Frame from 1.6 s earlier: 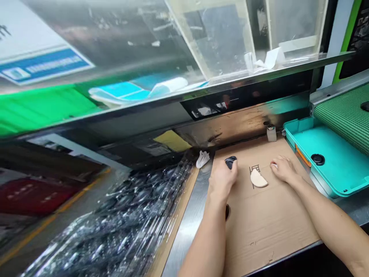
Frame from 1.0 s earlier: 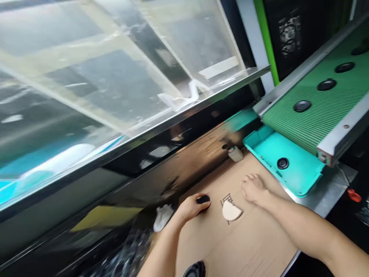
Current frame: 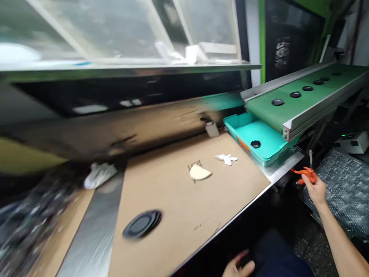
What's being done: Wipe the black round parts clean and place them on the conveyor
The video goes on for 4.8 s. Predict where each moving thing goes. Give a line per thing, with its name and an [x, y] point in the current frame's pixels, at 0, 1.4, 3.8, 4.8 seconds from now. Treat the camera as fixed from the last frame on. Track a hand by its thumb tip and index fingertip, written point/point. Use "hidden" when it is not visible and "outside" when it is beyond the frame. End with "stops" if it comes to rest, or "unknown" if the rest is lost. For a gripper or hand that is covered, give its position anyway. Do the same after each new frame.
black round part: hidden [232, 254] outside hidden
orange air blow gun: [308, 175] [265, 275] hidden hidden
left hand: [253, 258]/[249, 247] [222, 249]/[234, 244] outside outside
right hand: [306, 176]/[306, 171] outside unknown

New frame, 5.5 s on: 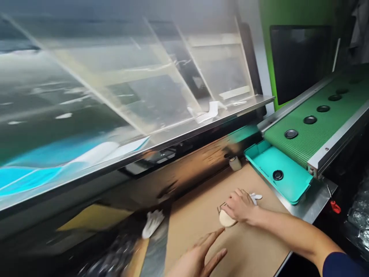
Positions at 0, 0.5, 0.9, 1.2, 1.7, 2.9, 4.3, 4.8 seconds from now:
black round part: [291, 134] [291, 134] [261, 167] [215, 215] [224, 210] [223, 209] [217, 212] [230, 219]
beige half-round sponge: [227, 219] [231, 207] [234, 198] [236, 191] [222, 199] [226, 214] [235, 230] [235, 230]
white wiping cloth: [255, 198] [255, 198] [255, 198] [255, 198] [255, 198] [255, 198] [243, 188] hidden
left hand: [224, 250]/[226, 229] [299, 134]/[290, 133] [262, 163]/[257, 159] [217, 209]/[216, 207] [219, 205]/[224, 201] [216, 204]/[224, 199] [209, 209]/[219, 201] [222, 204]/[236, 213]

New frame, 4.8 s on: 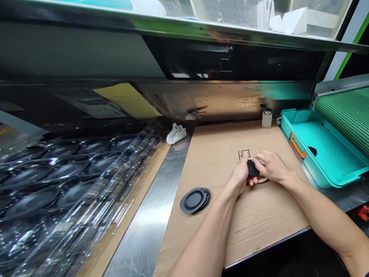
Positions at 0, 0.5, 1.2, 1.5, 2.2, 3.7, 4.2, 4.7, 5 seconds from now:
black round part: [253, 168] [256, 169] [260, 173] [261, 174] [241, 161] [258, 167] [261, 167] [259, 168] [258, 168]
left hand: [249, 150]/[260, 166] [253, 151]/[263, 172] [262, 153]/[267, 174] [264, 155]/[268, 177] [235, 154]/[252, 155] [257, 151]/[261, 174] [258, 152]/[264, 173] [257, 152]/[264, 172] [257, 152]/[264, 170]
right hand: [256, 160]/[254, 163] [259, 162]/[261, 167] [266, 165]/[266, 170] [267, 169]/[267, 173] [269, 154]/[270, 159] [259, 159]/[262, 165] stops

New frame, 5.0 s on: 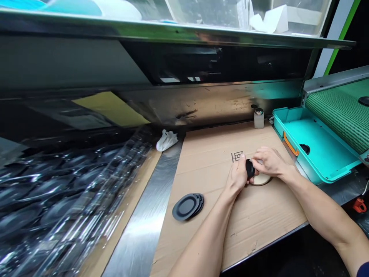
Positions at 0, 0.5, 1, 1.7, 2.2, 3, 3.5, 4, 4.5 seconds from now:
black round part: [249, 168] [237, 163] [243, 158] [241, 166] [241, 167] [215, 145] stops
black round part: [364, 101] [364, 101] [364, 101] [364, 101] [364, 101] [364, 101] [364, 101] [300, 122] [234, 158]
beige half-round sponge: [261, 180] [261, 180] [261, 180] [261, 180] [261, 180] [261, 180] [261, 180] [261, 180] [254, 164]
white wiping cloth: hidden [259, 153] [259, 153] [259, 153] [262, 154] hidden hidden hidden [275, 153]
left hand: [249, 152]/[258, 170] [233, 157]/[246, 156] [255, 158]/[238, 143] [238, 156]/[238, 158] [249, 168]/[242, 157] [221, 146]/[217, 139] [353, 98]/[342, 94] [312, 115]/[297, 115] [227, 153]/[236, 149]
right hand: [254, 160]/[258, 165] [261, 153]/[261, 156] [260, 154]/[259, 155] [260, 154]/[259, 154] [261, 153]/[259, 154] [258, 156]/[258, 158] unknown

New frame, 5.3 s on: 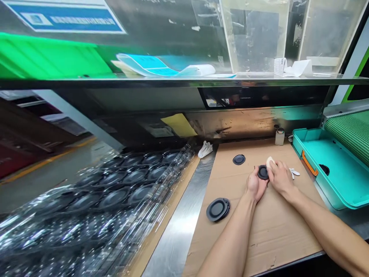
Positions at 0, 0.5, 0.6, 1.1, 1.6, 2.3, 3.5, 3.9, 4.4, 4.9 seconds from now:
black round part: [264, 172] [262, 173] [262, 173] [261, 171] [264, 171] [263, 173] [266, 175] [264, 172] [265, 174] [270, 179]
beige half-round sponge: [270, 163] [267, 167] [262, 171] [270, 171] [268, 181] [268, 171] [280, 194] stops
white wiping cloth: [294, 173] [294, 173] [294, 173] [294, 173] [294, 173] [294, 173] [283, 127] [279, 126] [270, 166] hidden
left hand: [258, 167]/[265, 165] [258, 165]/[266, 165] [258, 165]/[265, 164] [256, 164]/[263, 163] [261, 165]/[269, 165] [259, 166]/[266, 165] [259, 163]/[270, 168] [259, 164]/[265, 163] [256, 163]/[273, 170] [265, 164]/[275, 182]
right hand: [266, 175]/[266, 168] [265, 175]/[264, 168] [265, 175]/[264, 168] [269, 175]/[271, 162] [267, 177]/[265, 175] [269, 171]/[269, 165] [284, 130]/[283, 129] [281, 127]/[280, 127] [270, 168]/[269, 171] [274, 173]/[273, 178]

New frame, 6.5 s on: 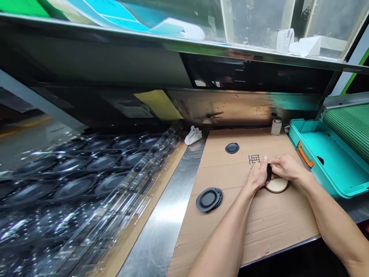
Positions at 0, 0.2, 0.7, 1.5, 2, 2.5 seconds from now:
black round part: [269, 172] [259, 162] [252, 161] [262, 159] [226, 169] [204, 195]
left hand: [268, 154]/[274, 173] [251, 153]/[268, 162] [245, 155]/[260, 155] [271, 161]/[257, 146] [238, 172]/[231, 160] [210, 190]/[208, 186]

